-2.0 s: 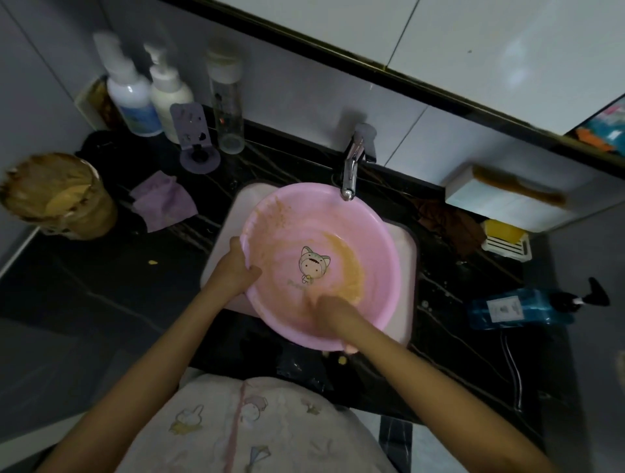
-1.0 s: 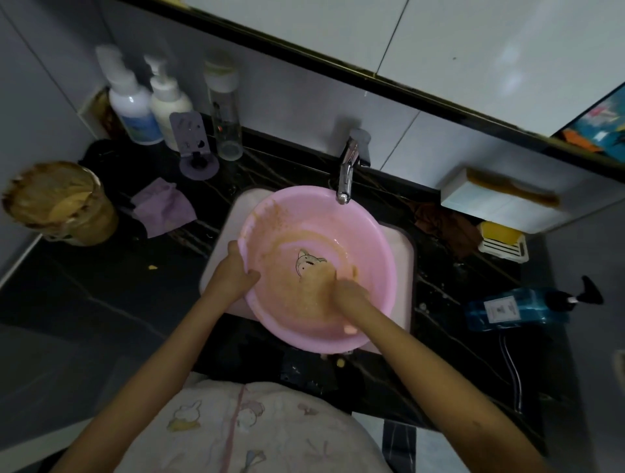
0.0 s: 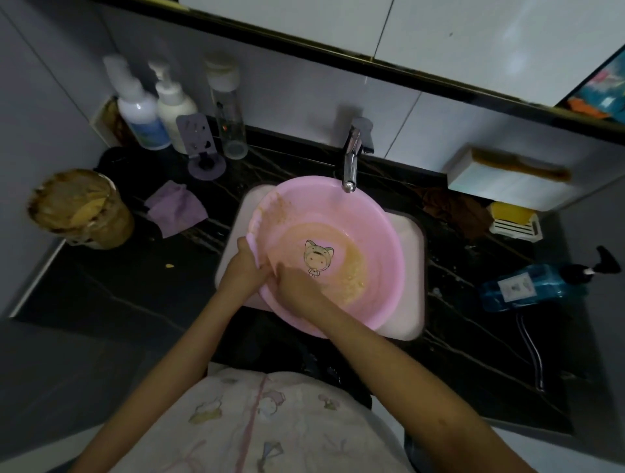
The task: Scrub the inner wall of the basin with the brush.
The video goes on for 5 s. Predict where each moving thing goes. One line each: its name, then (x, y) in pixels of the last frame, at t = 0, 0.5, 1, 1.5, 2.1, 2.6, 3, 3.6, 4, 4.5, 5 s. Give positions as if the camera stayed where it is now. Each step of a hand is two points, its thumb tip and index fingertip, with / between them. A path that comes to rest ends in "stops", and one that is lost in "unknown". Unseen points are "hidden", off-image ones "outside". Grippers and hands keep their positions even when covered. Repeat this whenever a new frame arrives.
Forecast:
pink plastic basin with cartoon print: (326, 257) (325, 259) (323, 260) (315, 255) (338, 276) (330, 269) (306, 258) (303, 256) (310, 250) (305, 246) (307, 240)
peach long-handled scrub brush: (278, 273) (282, 276) (391, 251) (372, 268) (402, 283) (378, 282) (362, 284) (370, 280) (358, 290) (364, 280) (356, 230)
left hand: (269, 263)/(248, 242) (264, 269)/(243, 246) (260, 286)/(242, 284) (250, 265)/(230, 248) (304, 290)/(288, 261) (311, 259)/(290, 258) (254, 216)/(248, 213) (247, 191)/(246, 188) (281, 178)/(279, 155) (249, 199)/(262, 163) (265, 179)/(283, 144)
right hand: (276, 278)/(283, 274) (285, 285)/(287, 277) (387, 251)/(406, 244) (370, 271)/(386, 267) (398, 289)/(409, 303) (377, 293)/(383, 304) (372, 288)/(369, 273) (359, 293)/(369, 297) (354, 304)/(363, 309) (369, 287)/(361, 267) (353, 237)/(350, 227)

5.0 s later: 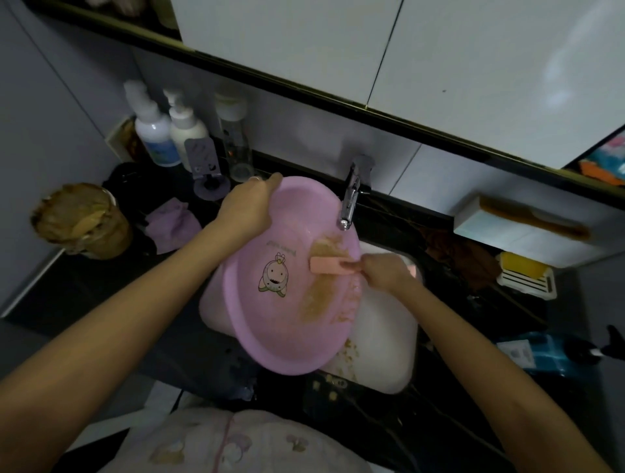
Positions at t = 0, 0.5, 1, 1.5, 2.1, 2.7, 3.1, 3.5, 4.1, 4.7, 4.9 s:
peach long-handled scrub brush: (350, 266) (352, 239) (348, 276) (334, 316) (355, 242) (367, 249) (367, 228) (375, 261) (360, 313) (333, 334) (326, 357)
left hand: (255, 210)/(277, 177) (259, 206)/(282, 176) (260, 208)/(282, 177) (260, 207)/(280, 172) (262, 207)/(284, 169) (263, 207)/(288, 166) (266, 207)/(290, 167) (263, 206)/(286, 168) (260, 210)/(279, 176) (249, 220)/(265, 185) (247, 221)/(262, 186)
right hand: (344, 275)/(345, 262) (363, 245)/(342, 232) (342, 278)/(346, 275) (342, 320)/(331, 309) (362, 240)/(343, 234) (374, 249)/(357, 243) (379, 233)/(360, 223) (384, 263)/(370, 252) (363, 313)/(361, 309) (337, 332)/(328, 325) (347, 358)/(322, 350)

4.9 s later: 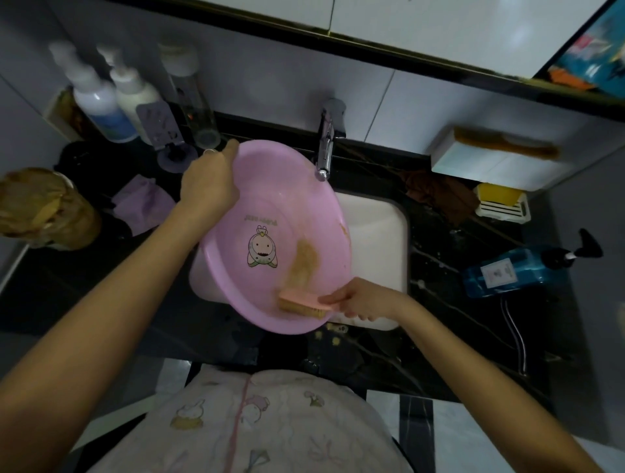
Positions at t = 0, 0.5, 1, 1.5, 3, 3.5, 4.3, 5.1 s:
peach long-handled scrub brush: (324, 306) (352, 235) (339, 266) (337, 215) (306, 303) (357, 225) (353, 240) (281, 312)
right hand: (344, 304)/(319, 301) (364, 237)/(348, 228) (335, 265)/(338, 260) (344, 225)/(332, 209) (319, 304)/(300, 299) (370, 225)/(351, 218) (365, 249)/(345, 230) (288, 314)/(268, 300)

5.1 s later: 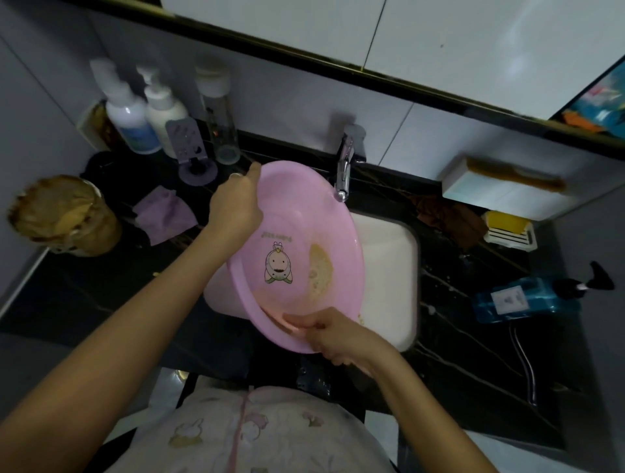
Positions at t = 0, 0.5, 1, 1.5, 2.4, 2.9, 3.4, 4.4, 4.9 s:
pink plastic basin with cartoon print: (296, 257) (300, 260) (299, 261) (311, 267) (311, 269) (310, 269) (311, 269) (310, 266) (305, 266)
peach long-handled scrub brush: (298, 329) (329, 275) (304, 265) (330, 249) (324, 231) (324, 217) (268, 225) (251, 292) (353, 274)
left hand: (245, 204)/(254, 163) (248, 210)/(255, 166) (232, 221)/(241, 187) (247, 239)/(243, 211) (245, 245)/(239, 214) (244, 239)/(232, 209) (243, 241)/(242, 215) (228, 228)/(235, 247) (237, 254)/(239, 248)
right hand: (305, 331)/(285, 316) (331, 281)/(329, 283) (309, 273)/(298, 250) (332, 263)/(334, 240) (330, 245)/(320, 220) (321, 237)/(329, 205) (270, 239)/(265, 211) (257, 301)/(244, 273) (349, 282)/(353, 274)

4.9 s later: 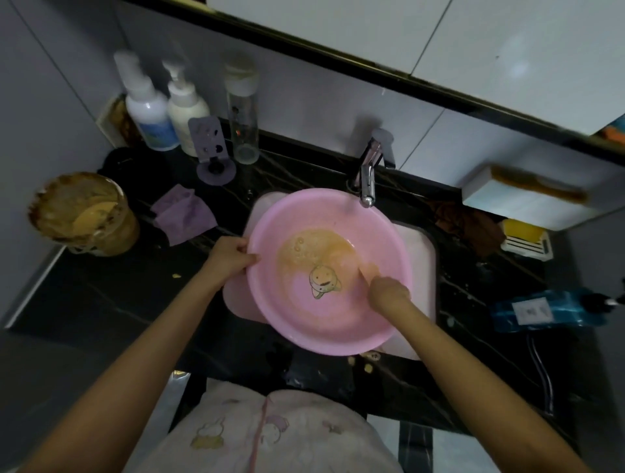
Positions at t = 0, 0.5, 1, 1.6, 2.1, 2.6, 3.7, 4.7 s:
pink plastic basin with cartoon print: (329, 271) (331, 270) (331, 270) (333, 268) (343, 270) stops
peach long-handled scrub brush: (374, 279) (304, 263) (363, 276) (334, 246) (376, 312) (399, 272) (351, 328) (314, 318)
left hand: (261, 257)/(264, 252) (261, 256)/(264, 254) (263, 254)/(266, 250) (264, 251)/(268, 245) (279, 243)/(268, 204) (276, 243)/(272, 206) (273, 247)/(272, 224) (273, 238)/(279, 230)
right hand: (370, 287)/(373, 279) (314, 279)/(296, 253) (354, 283)/(362, 266) (338, 266)/(330, 233) (371, 307)/(381, 308) (402, 273)/(383, 256) (344, 325)/(352, 331) (308, 308)/(295, 302)

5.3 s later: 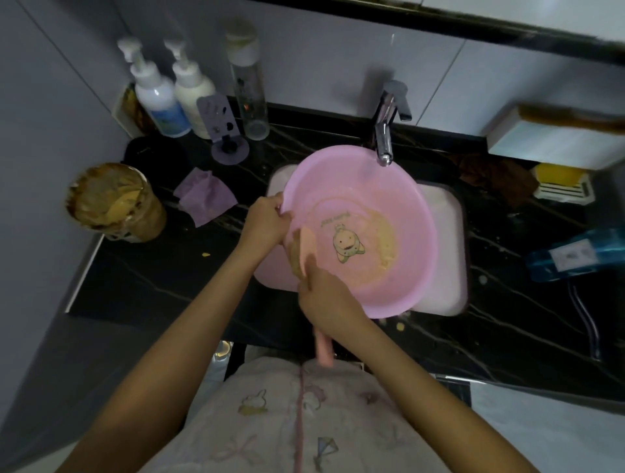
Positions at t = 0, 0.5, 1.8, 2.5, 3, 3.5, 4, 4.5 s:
pink plastic basin with cartoon print: (358, 232) (357, 231) (404, 244) (397, 249) (390, 223) (393, 217) stops
peach long-handled scrub brush: (311, 278) (394, 304) (526, 224) (460, 201) (480, 228) (434, 210) (465, 213) (429, 206)
left hand: (289, 210)/(294, 201) (285, 211)/(288, 204) (310, 238)/(305, 228) (380, 209)/(381, 231) (368, 177)/(344, 203) (371, 166)/(355, 197) (364, 162)/(349, 193) (374, 165)/(358, 191)
right hand: (303, 279)/(304, 257) (394, 305)/(389, 290) (502, 240)/(498, 235) (456, 192)/(469, 166) (473, 217)/(476, 185) (426, 222)/(435, 184) (460, 210)/(472, 179) (430, 223)/(436, 179)

